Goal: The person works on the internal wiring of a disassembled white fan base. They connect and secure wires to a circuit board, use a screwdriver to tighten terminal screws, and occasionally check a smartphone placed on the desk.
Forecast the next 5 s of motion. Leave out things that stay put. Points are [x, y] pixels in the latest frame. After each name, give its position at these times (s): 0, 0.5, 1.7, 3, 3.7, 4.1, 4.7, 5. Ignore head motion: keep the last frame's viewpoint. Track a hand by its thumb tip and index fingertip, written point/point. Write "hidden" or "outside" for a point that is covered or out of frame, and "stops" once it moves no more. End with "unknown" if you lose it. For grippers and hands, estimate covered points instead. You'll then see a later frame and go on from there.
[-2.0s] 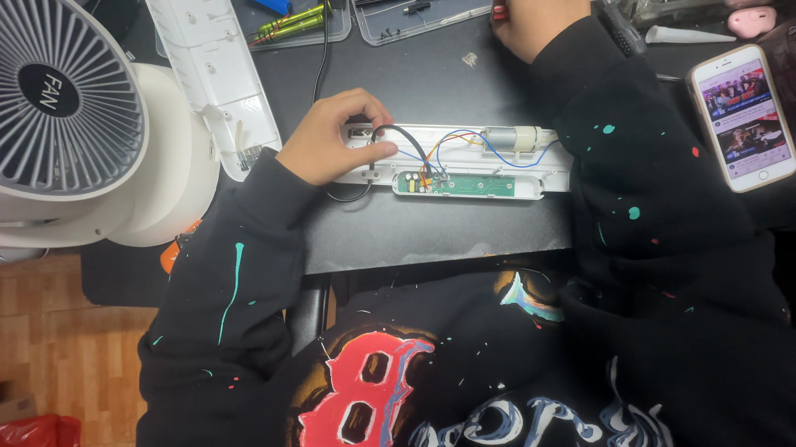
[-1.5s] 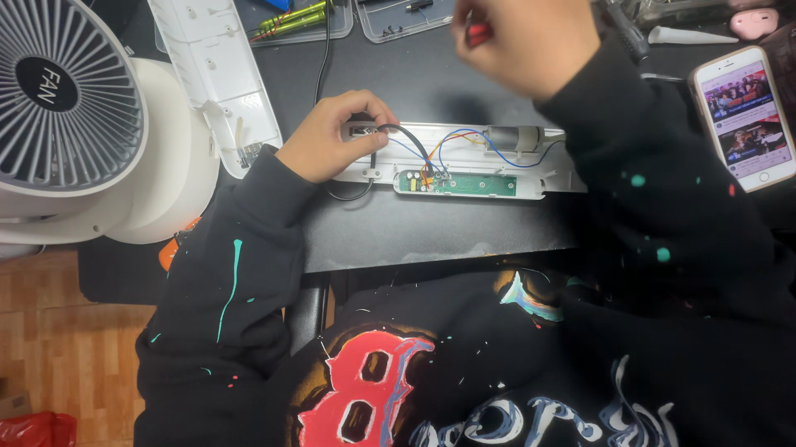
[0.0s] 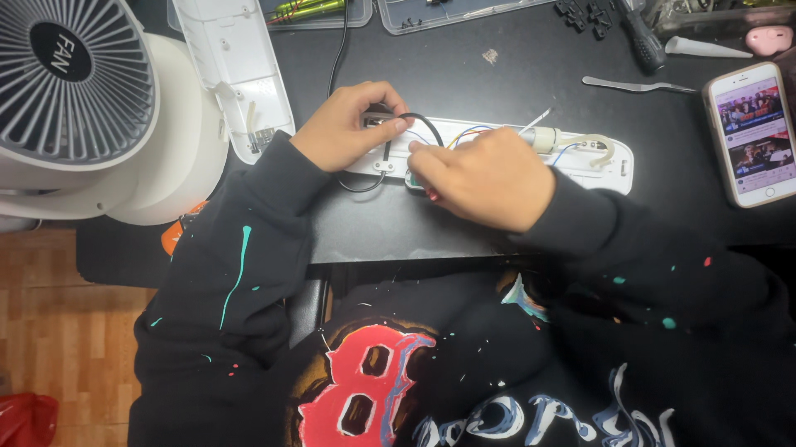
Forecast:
red and black screwdriver: [435, 191] [429, 192] [497, 133] [525, 154] [504, 141] [491, 148] [478, 134] [477, 136]
black power cable: [413, 117] [412, 116] [390, 163] [407, 139] [407, 133] [410, 129] stops
left hand: [407, 121]/[400, 124] [406, 121]/[397, 124] [376, 142]/[407, 156] [404, 146]/[401, 142] [400, 139]/[404, 134] [398, 132]/[396, 130] [391, 126]/[384, 130] [391, 128]/[379, 131]
right hand: [439, 174]/[431, 160] [435, 172]/[436, 167] [471, 122]/[466, 115] [503, 148]/[503, 158] [464, 132]/[465, 130] [477, 134]/[460, 138] [473, 125]/[448, 122] [482, 130]/[450, 123]

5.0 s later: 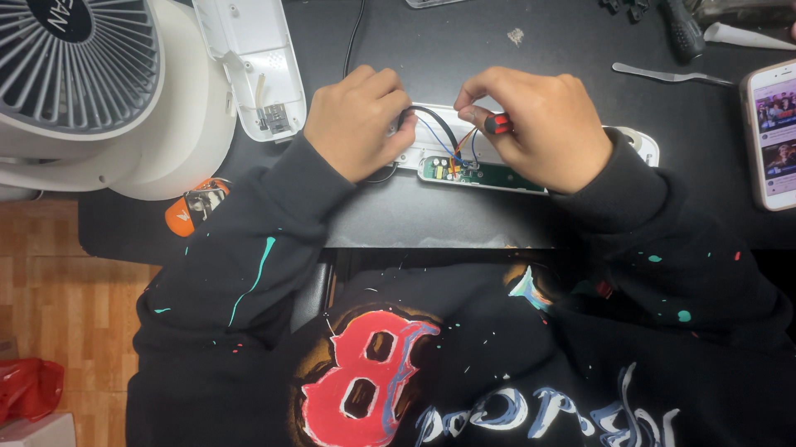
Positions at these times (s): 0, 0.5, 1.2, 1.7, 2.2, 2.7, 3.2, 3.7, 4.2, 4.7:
red and black screwdriver: [499, 123] [450, 78] [446, 79] [450, 88] [447, 84] [447, 79] [439, 69] [424, 81] [421, 78] [417, 80]
left hand: [407, 110]/[395, 113] [395, 99]/[395, 120] [382, 82]/[402, 115] [377, 76]/[404, 109] [375, 90]/[397, 111] [383, 106]/[394, 115] stops
right hand: [504, 117]/[471, 109] [445, 81]/[430, 82] [422, 99]/[418, 99] [433, 96]/[419, 101] [431, 95]/[424, 102] [424, 98]/[420, 100] [424, 89]/[421, 89] [416, 98]/[415, 102] stops

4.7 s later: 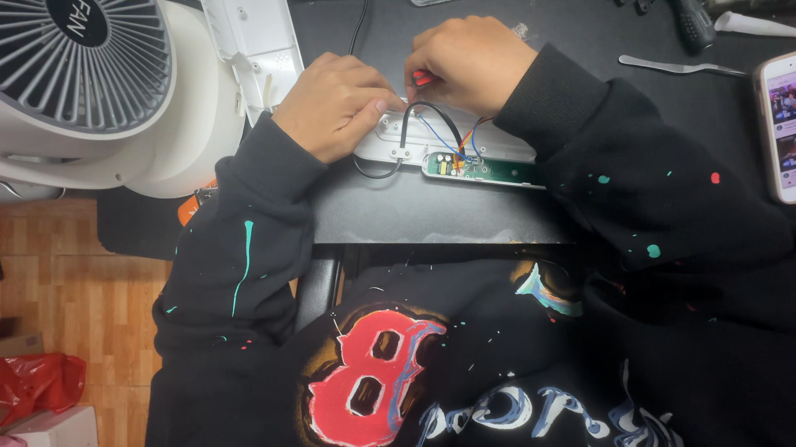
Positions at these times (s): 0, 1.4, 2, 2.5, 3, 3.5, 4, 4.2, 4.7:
red and black screwdriver: [422, 78] [404, 77] [417, 84] [418, 88] [419, 89] [421, 87] [431, 72] [431, 69] [432, 81]
black power cable: [423, 102] [423, 102] [423, 102] [423, 102] [423, 102] [424, 110] [422, 119] [420, 127] [412, 139]
left hand: [383, 100]/[403, 112] [381, 101]/[401, 117] [380, 98]/[402, 116] [383, 101]/[405, 113] [386, 109]/[403, 121] [397, 115]/[410, 116] [380, 111]/[408, 117] [378, 110]/[406, 120] [407, 118]/[392, 132]

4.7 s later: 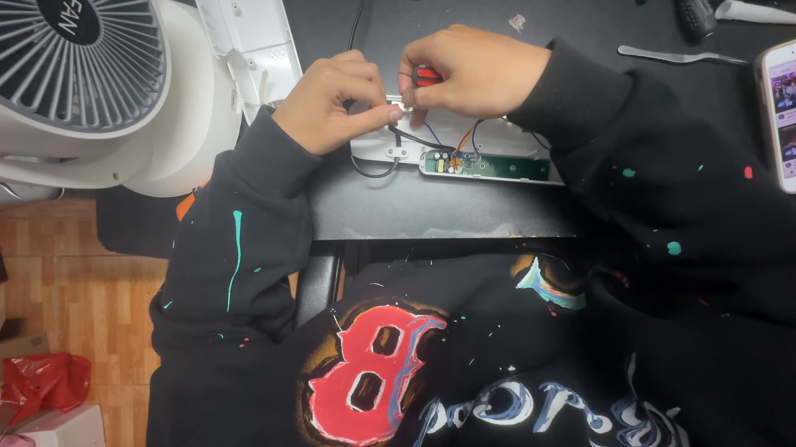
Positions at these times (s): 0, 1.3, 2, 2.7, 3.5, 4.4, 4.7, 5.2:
red and black screwdriver: [427, 76] [434, 93] [436, 102] [436, 109] [440, 91] [422, 93] stops
black power cable: [408, 135] [407, 139] [409, 137] [412, 130] [416, 114] [416, 106] stops
left hand: [402, 114]/[388, 128] [400, 119]/[385, 127] [399, 119]/[391, 126] [398, 114]/[400, 116] [394, 110]/[404, 108] [388, 106]/[405, 106] [385, 105]/[403, 107] [384, 101]/[401, 105]
right hand: [413, 99]/[411, 104] [423, 114]/[417, 108] [438, 115]/[419, 112] [427, 118]/[417, 101] [436, 100]/[424, 87] [427, 92]/[420, 88] stops

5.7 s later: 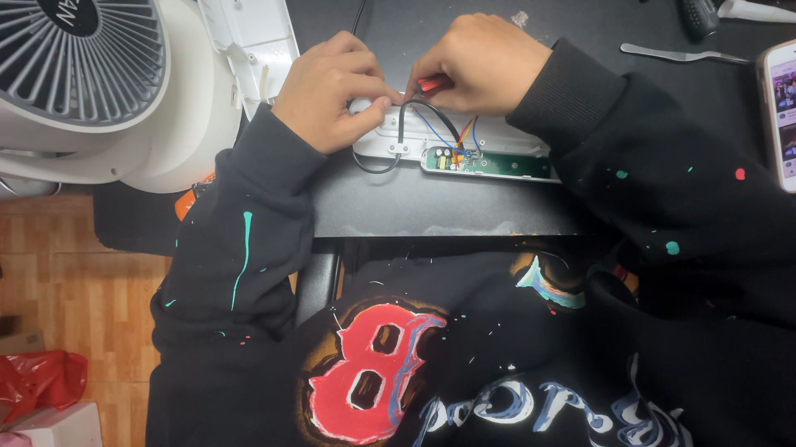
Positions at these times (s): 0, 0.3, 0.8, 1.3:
left hand: [385, 98]/[402, 101] [385, 99]/[405, 99] [400, 92]/[402, 95] [402, 94]/[402, 101]
right hand: [430, 88]/[423, 99] [436, 90]/[422, 100] [430, 90]/[423, 95] [433, 89]/[417, 83]

